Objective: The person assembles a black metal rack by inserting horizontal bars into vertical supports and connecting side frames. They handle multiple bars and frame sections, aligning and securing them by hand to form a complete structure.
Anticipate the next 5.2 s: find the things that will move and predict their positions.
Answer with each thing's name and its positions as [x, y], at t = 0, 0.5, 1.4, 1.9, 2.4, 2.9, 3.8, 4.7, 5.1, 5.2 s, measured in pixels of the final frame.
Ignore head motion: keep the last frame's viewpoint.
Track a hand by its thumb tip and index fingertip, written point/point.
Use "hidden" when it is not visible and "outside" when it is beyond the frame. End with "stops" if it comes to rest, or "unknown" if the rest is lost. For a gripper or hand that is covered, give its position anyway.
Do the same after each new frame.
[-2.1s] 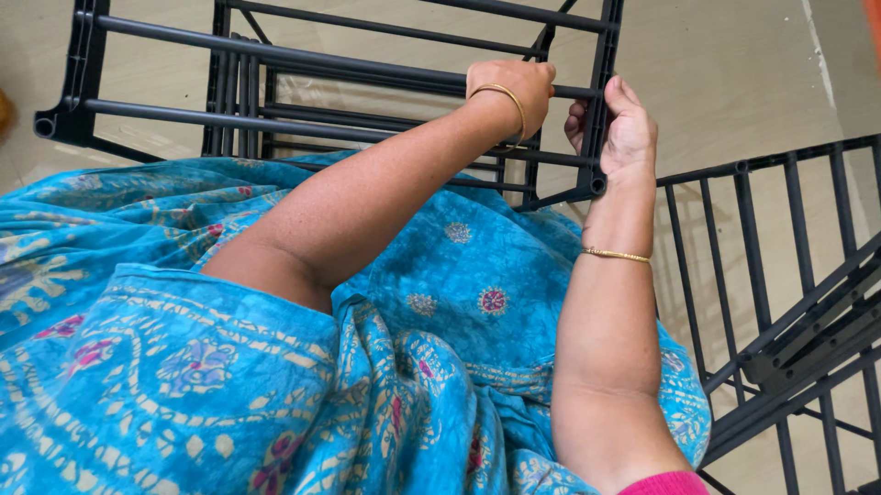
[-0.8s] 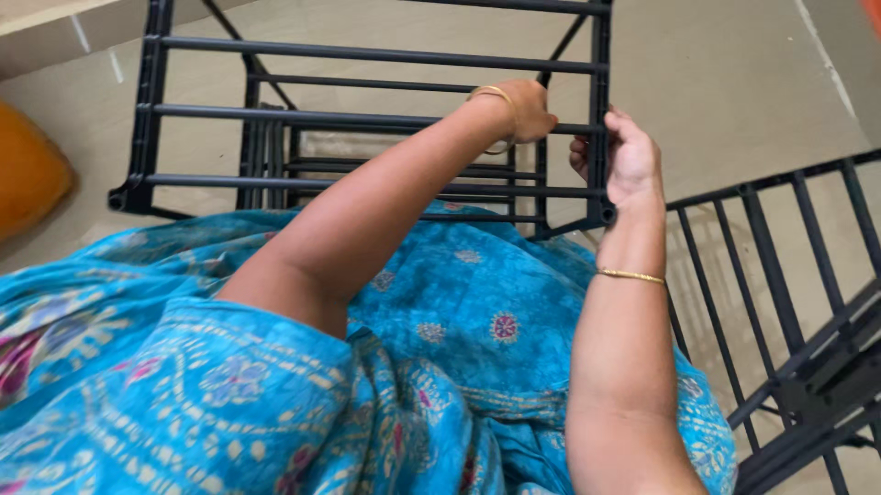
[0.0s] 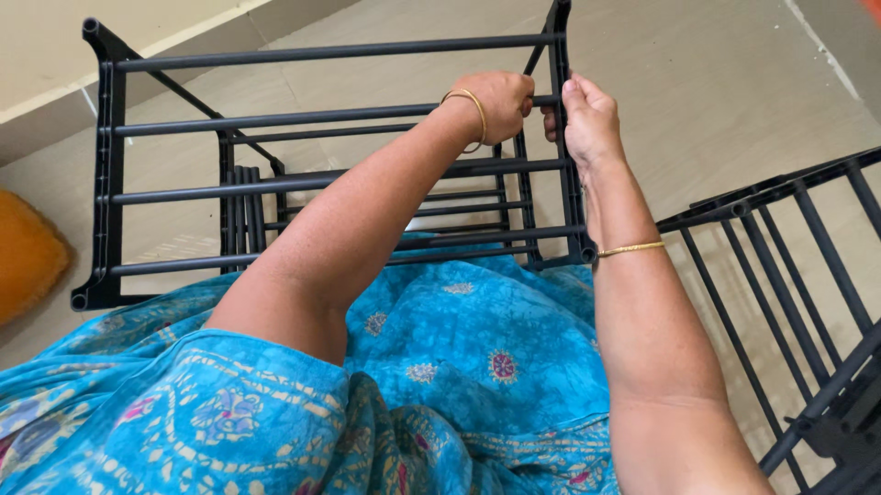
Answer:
black metal rack: [337, 165] [336, 167] [323, 168] [340, 165] [332, 166] [325, 166] [364, 167] [390, 137] [404, 157] [412, 161]
left hand: [518, 111]/[520, 109] [523, 41]/[531, 27] [521, 45]/[523, 37] [537, 42]/[544, 33] [533, 42]/[542, 25] [529, 44]/[532, 23] [52, 129]/[14, 89] [113, 144]/[168, 151] [202, 204]/[208, 193] [249, 213]/[235, 188]
right hand: [572, 79]/[557, 70] [580, 66]/[567, 29] [564, 49]/[555, 25] [569, 32]/[556, 17] [568, 39]/[555, 18] [558, 39]/[544, 22] outside [636, 112]/[609, 104] [670, 159]/[617, 164] [661, 165]/[614, 168]

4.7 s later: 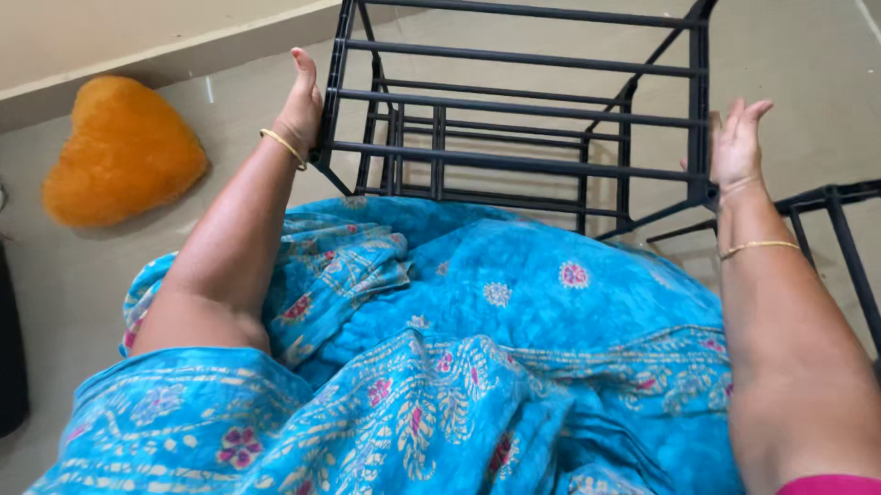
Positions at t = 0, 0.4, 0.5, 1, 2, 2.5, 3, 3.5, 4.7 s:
black metal rack: [516, 96] [532, 115] [539, 120] [564, 138] [554, 139] [554, 139] [554, 139] [554, 139] [538, 127]
bunch of short black tubes: [395, 148] [395, 148] [395, 148] [395, 148] [442, 152] [421, 270] [329, 238] [318, 178] [292, 96]
short black tube: hidden hidden hidden hidden hidden hidden hidden [445, 135] outside
left hand: [296, 53]/[319, 72] [354, 121]/[349, 115] [387, 139]/[373, 116] [414, 196]/[409, 137] [410, 167]/[398, 126] [416, 143]/[410, 147] [428, 143]/[449, 147] [390, 114]/[390, 123] [403, 176]/[391, 111]
right hand: [775, 110]/[738, 102] [799, 162]/[732, 162] [790, 165]/[729, 165] [716, 158]/[713, 159] [450, 200]/[460, 165] [534, 280]/[504, 248] [443, 207]/[444, 187] [468, 137]/[478, 99] [376, 6]/outside

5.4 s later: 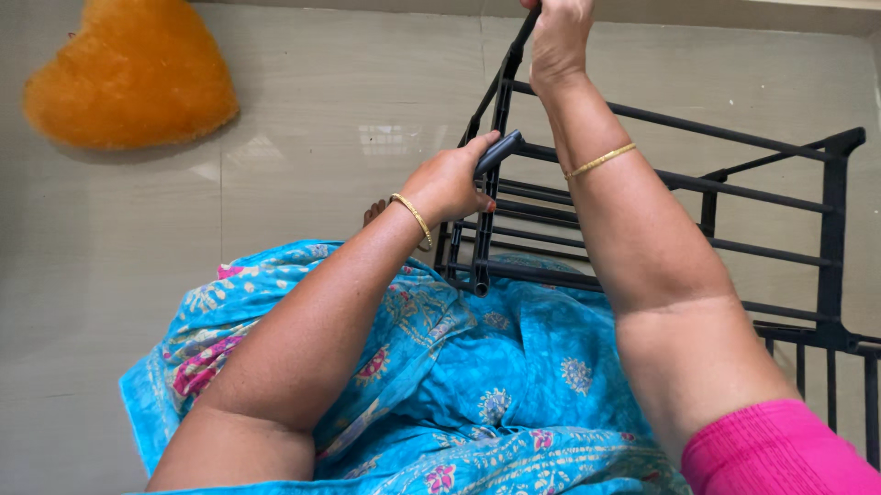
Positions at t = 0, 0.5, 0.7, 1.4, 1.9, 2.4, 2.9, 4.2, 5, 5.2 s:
black metal rack: [661, 206] [655, 204] [665, 212] [684, 247] [684, 249] [669, 245] [662, 248] [723, 256] [763, 312] outside
bunch of short black tubes: [482, 165] [482, 162] [483, 166] [452, 153] [514, 183] [503, 184] [503, 191] [431, 132] [623, 254] [638, 275]
short black tube: hidden hidden hidden [614, 183] [574, 310] [531, 328] [519, 312] [487, 23] stops
left hand: [491, 212]/[497, 131] [487, 211]/[494, 130] [491, 213]/[495, 136] [490, 154]/[492, 150] [507, 233]/[508, 200] [502, 246]/[501, 202] [497, 254]/[499, 204] [496, 108]/[473, 96] [667, 269]/[662, 258] [675, 253]/[686, 243]

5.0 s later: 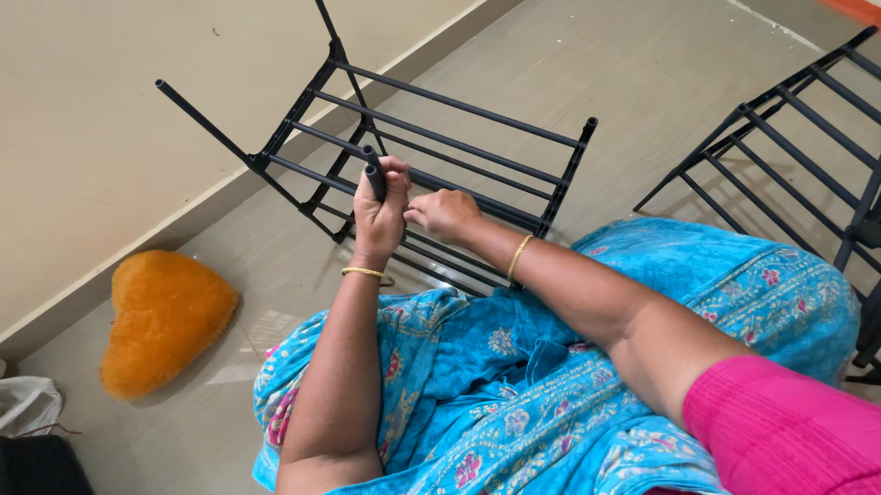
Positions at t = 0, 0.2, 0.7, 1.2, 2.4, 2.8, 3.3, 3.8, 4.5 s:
black metal rack: [427, 158] [402, 173] [402, 173] [393, 153] [398, 150] [378, 170] [378, 170] [369, 187] [396, 176]
short black tube: hidden hidden [588, 87] [644, 79] [596, 93] [580, 76] stops
short black tube: hidden hidden [448, 181] [498, 213] [497, 216] [509, 142] [581, 169] [527, 223] [511, 236]
left hand: [396, 173]/[403, 171] [382, 162]/[400, 156] [473, 156]/[481, 140] [534, 224]/[547, 199] [520, 249]/[547, 189] [509, 173]/[491, 80] [482, 279]/[528, 209] [502, 293]/[525, 212] [510, 291]/[529, 218]
right hand: [409, 216]/[415, 210] [435, 204]/[420, 175] [573, 104]/[582, 83] [641, 48]/[636, 96] [584, 69]/[596, 99] [564, 144]/[559, 117] [592, 153]/[579, 171] [511, 216]/[525, 242] [489, 240]/[512, 253]

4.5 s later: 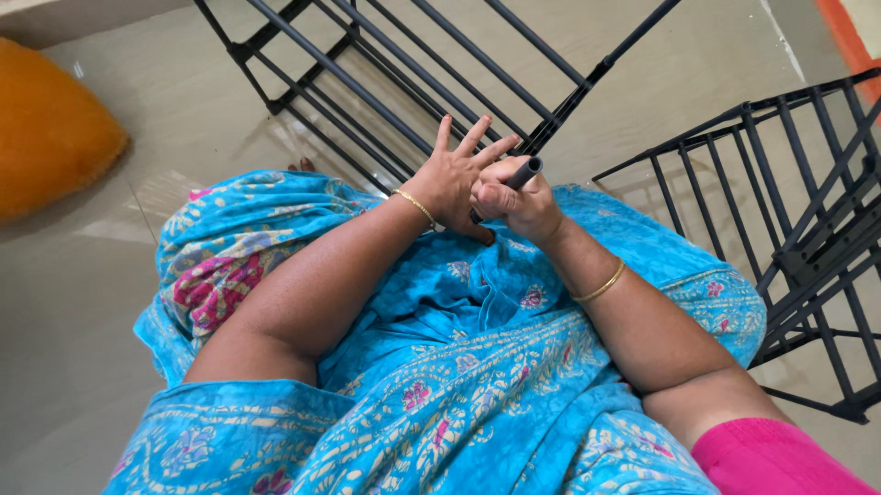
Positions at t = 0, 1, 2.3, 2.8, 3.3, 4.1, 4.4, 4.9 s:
black metal rack: [406, 76] [417, 48] [448, 81] [448, 86] [428, 95] [428, 95] [428, 95] [420, 90]
short black tube: [505, 188] [586, 163] [728, 114] stops
black plastic side frame: hidden outside outside [847, 147] outside hidden outside outside
left hand: [481, 247]/[523, 173] [450, 208]/[487, 119] [458, 156]/[452, 115] [455, 162]/[452, 120] [567, 153]/[582, 100] [468, 142]/[497, 107] [455, 87]/outside [462, 167]/[483, 141]
right hand: [490, 188]/[506, 209] [505, 158]/[518, 186] [729, 105]/[731, 104] [766, 190]/[781, 184] [738, 107]/[757, 98] [670, 118]/[682, 69] [762, 36]/outside outside

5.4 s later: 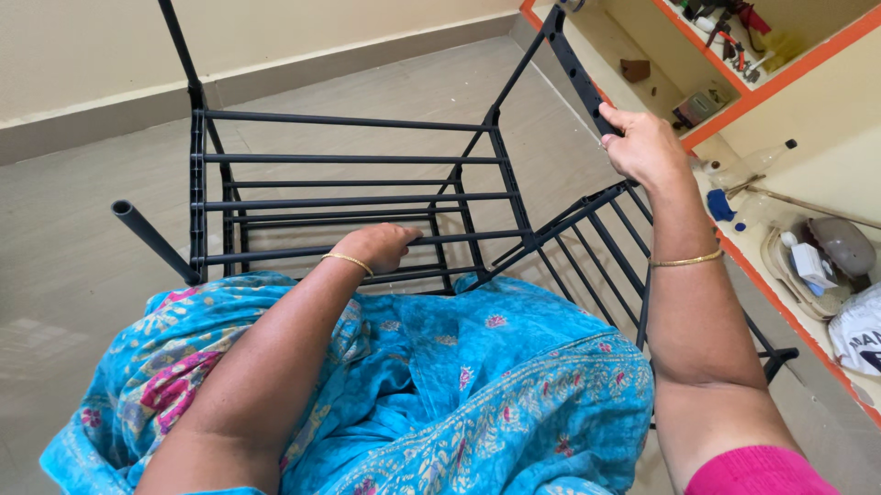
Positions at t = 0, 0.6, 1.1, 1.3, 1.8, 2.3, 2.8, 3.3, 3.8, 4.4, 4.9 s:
black metal rack: [355, 190] [351, 185] [342, 189] [340, 187] [344, 186] [350, 187] [356, 189] [355, 186] [358, 183] [401, 200] [418, 197]
black plastic side frame: [585, 89] [604, 127] [599, 142] [605, 151] [608, 151] [605, 157] [585, 123] [569, 69] [598, 150] [607, 132] [607, 132]
black plastic side frame: [688, 263] [688, 263] [688, 263] [688, 263] [688, 263] [688, 263] [688, 263] [688, 263] [688, 263] [683, 264] [692, 297]
left hand: [400, 253]/[418, 236] [388, 247]/[420, 230] [384, 251]/[417, 233] [384, 248]/[418, 232] [383, 248]/[417, 231] [386, 245]/[419, 228] [388, 247]/[414, 229] [389, 250]/[416, 235] [400, 242]/[409, 227] [401, 247]/[394, 243] [414, 248]/[415, 236]
right hand: [607, 142]/[606, 106] [598, 146]/[599, 110] [593, 150]/[595, 146] [593, 148]/[598, 150] [583, 196]/[623, 159] [590, 191]/[614, 168] [619, 161]/[634, 144] [566, 64]/[611, 61] [641, 162]/[649, 155] [660, 290]/[670, 298] [698, 288]/[700, 296]

